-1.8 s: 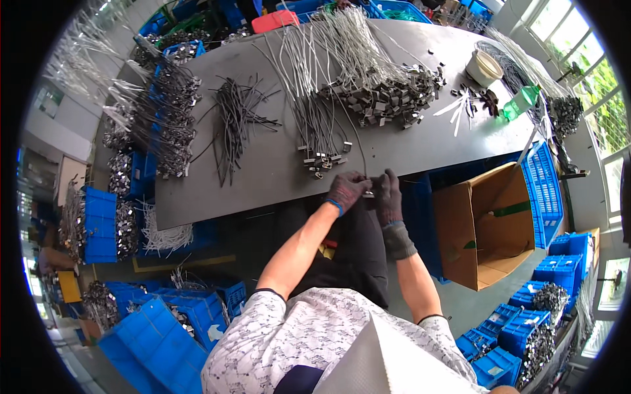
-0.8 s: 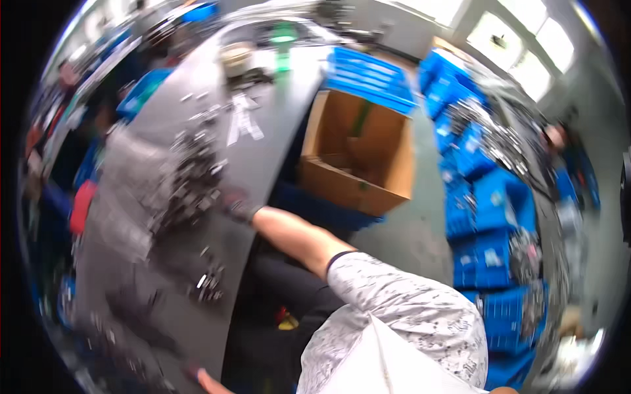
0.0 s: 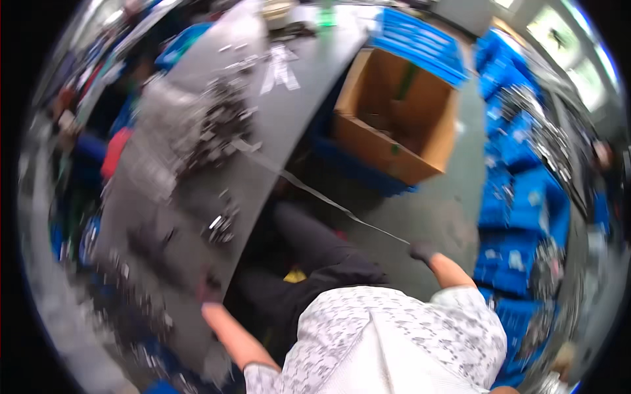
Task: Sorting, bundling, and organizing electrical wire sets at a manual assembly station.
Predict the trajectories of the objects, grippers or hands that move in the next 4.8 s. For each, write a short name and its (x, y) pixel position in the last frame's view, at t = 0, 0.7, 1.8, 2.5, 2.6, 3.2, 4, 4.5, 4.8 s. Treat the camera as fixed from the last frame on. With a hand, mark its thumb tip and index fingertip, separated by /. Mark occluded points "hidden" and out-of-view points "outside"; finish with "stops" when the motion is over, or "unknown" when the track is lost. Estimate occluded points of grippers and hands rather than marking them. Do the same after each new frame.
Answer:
silver wire with metal terminal: (320, 196) (312, 227) (183, 218) hidden hidden hidden hidden hidden hidden
silver wire with metal terminal: hidden hidden hidden hidden hidden (228, 165) (310, 240) (315, 246) (321, 248)
left hand: (207, 273)/(208, 268) (232, 192)/(237, 192) (244, 226)/(248, 218) (202, 300)/(196, 300) (201, 288)/(196, 287) (194, 280)/(182, 269) (238, 198)/(241, 200) (162, 225)/(164, 224) (201, 221)/(208, 219)
right hand: (411, 250)/(411, 250) (428, 262)/(426, 259) (245, 222)/(248, 208) (260, 151)/(265, 146) (262, 150)/(267, 144) (256, 196)/(257, 197) (414, 267)/(413, 266) (412, 256)/(410, 255) (416, 261)/(415, 260)

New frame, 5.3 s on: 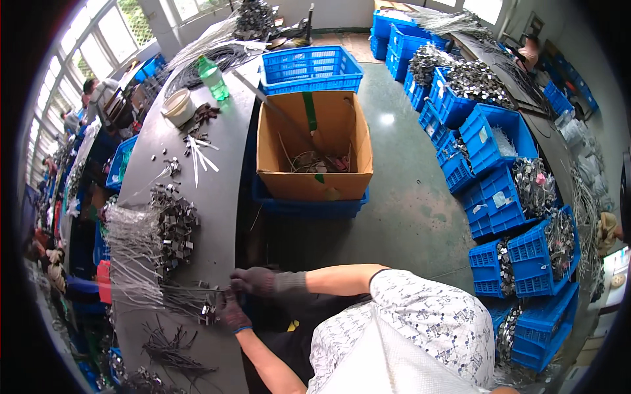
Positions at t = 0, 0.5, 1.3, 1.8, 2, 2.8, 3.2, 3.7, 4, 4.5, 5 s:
silver wire with metal terminal: hidden hidden (190, 253) (213, 240) (283, 248) (282, 288) (287, 291) (281, 278) (157, 281) hidden hidden
pair of tangled silver wires with terminals: hidden hidden hidden (214, 243) (279, 249) (364, 240) stops
thin black sleeve tube: hidden hidden hidden hidden (197, 375) (185, 314) (176, 321) (192, 300) (203, 286) hidden hidden
left hand: (225, 288)/(227, 285) (200, 317)/(203, 315) (217, 367)/(216, 367) (220, 368)/(220, 368) (214, 358)/(214, 358) (196, 303)/(200, 298) (172, 321)/(174, 320) (232, 290)/(228, 278) (239, 286)/(239, 283) (197, 331)/(196, 337) (211, 306)/(205, 302)
right hand: (239, 283)/(236, 279) (206, 271)/(203, 261) (212, 252)/(213, 251) (303, 241)/(302, 238) (389, 247)/(389, 246) (394, 255)/(393, 255) (404, 254)/(404, 254) (358, 259)/(355, 258) (231, 276)/(229, 270) (179, 288)/(176, 276) (182, 314)/(185, 299)

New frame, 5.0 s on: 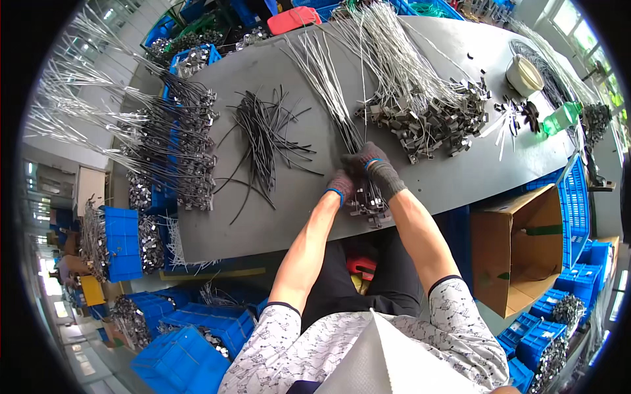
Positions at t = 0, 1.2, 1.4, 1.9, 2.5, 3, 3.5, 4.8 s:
bundle of black-sleeved wires with metal terminals: (347, 126) (431, 189) (360, 126) (312, 118) (326, 119) (372, 112) (332, 106) (356, 111)
white tie strip: hidden hidden hidden (517, 153) (503, 179) (427, 118) (344, 137) (363, 118)
left hand: (361, 179)/(362, 169) (455, 166)/(462, 163) outside (278, 30)/(290, 37) (324, 38)/(327, 33) (420, 97)/(438, 96) (373, 91)/(368, 118) (362, 76)/(368, 82)
right hand: (351, 156)/(369, 154) (440, 271)/(440, 259) (393, 210)/(403, 193) (499, 172)/(503, 170) (493, 199)/(493, 199) (426, 135)/(420, 133) (332, 196)/(340, 179) (421, 87)/(412, 75)

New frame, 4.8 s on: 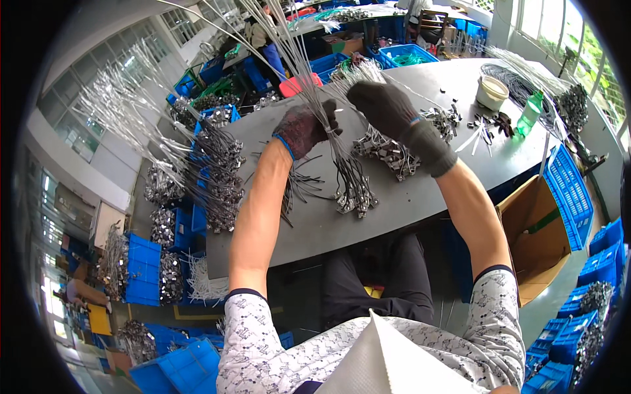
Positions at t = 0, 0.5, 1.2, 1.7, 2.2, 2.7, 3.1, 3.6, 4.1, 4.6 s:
left hand: (326, 104)/(331, 108) (326, 99)/(329, 102) (329, 100)/(332, 103) (327, 96)/(330, 91) (324, 99)/(323, 101) (322, 109)/(323, 103) (286, 115)/(298, 122) (334, 109)/(341, 105) (330, 113)/(333, 114) (317, 123)/(315, 121)
right hand: (357, 102)/(352, 97) (339, 108)/(336, 113) (333, 106)/(330, 112) (341, 99)/(331, 96) (333, 104)/(333, 102) (331, 117)/(321, 117) (356, 124)/(350, 128) (342, 106)/(341, 114) (346, 118)/(344, 128) (327, 128)/(323, 133)

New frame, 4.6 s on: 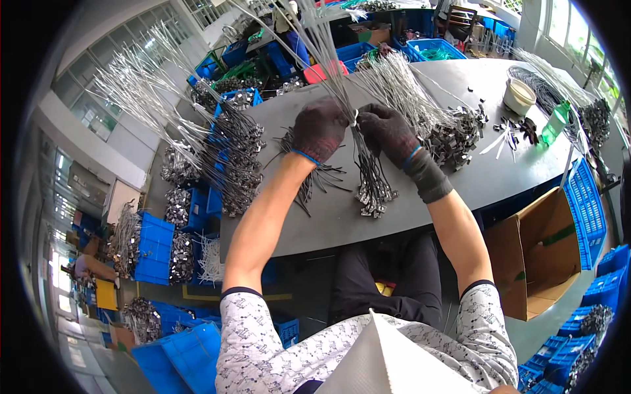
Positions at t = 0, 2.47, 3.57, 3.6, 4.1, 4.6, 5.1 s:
bundle of black-sleeved wires with metal terminals: (355, 126) (272, 120) (239, 88) (236, 87) (228, 86) (232, 95) hidden
left hand: (349, 114)/(347, 112) (221, 29)/(238, 37) (230, 82)/(231, 88) (238, 80)/(240, 84) (229, 87)/(227, 89) (262, 102)/(259, 103) (436, 224)/(436, 206)
right hand: (359, 120)/(354, 125) (383, 209)/(382, 206) (357, 208)/(359, 202) (360, 207)/(363, 201) (356, 208)/(358, 202) (358, 213)/(358, 203) (401, 273)/(407, 268)

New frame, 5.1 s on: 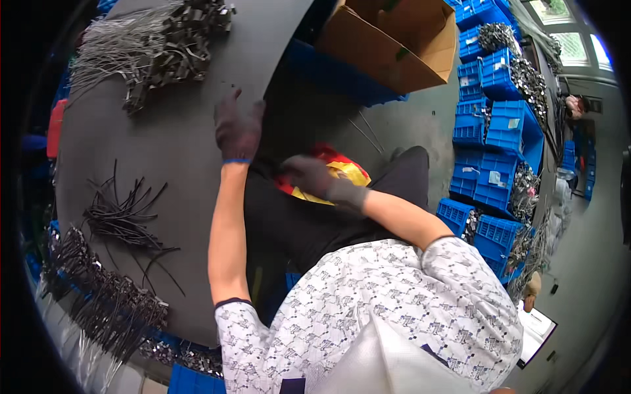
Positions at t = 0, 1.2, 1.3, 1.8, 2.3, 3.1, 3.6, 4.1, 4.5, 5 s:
pair of tangled silver wires with terminals: (369, 133) (369, 133) (369, 133) (369, 133) (371, 144) (406, 206) (398, 148) (363, 23) (173, 66) (179, 59)
left hand: (259, 104)/(238, 90) (231, 79)/(230, 58) (231, 75)/(231, 54) (197, 86)/(194, 81) (190, 67)/(176, 53) (248, 77)/(218, 65) (223, 153)/(208, 141) (178, 251)/(167, 257) (169, 235)/(167, 242) (176, 246)/(171, 250)
right hand: (289, 176)/(287, 165) (422, 155)/(420, 154) (439, 188)/(437, 187) (404, 198)/(403, 199) (393, 179)/(398, 177) (412, 252)/(413, 252) (478, 221)/(475, 222) (394, 66)/(389, 58) (209, 103)/(211, 87) (213, 104)/(213, 99)

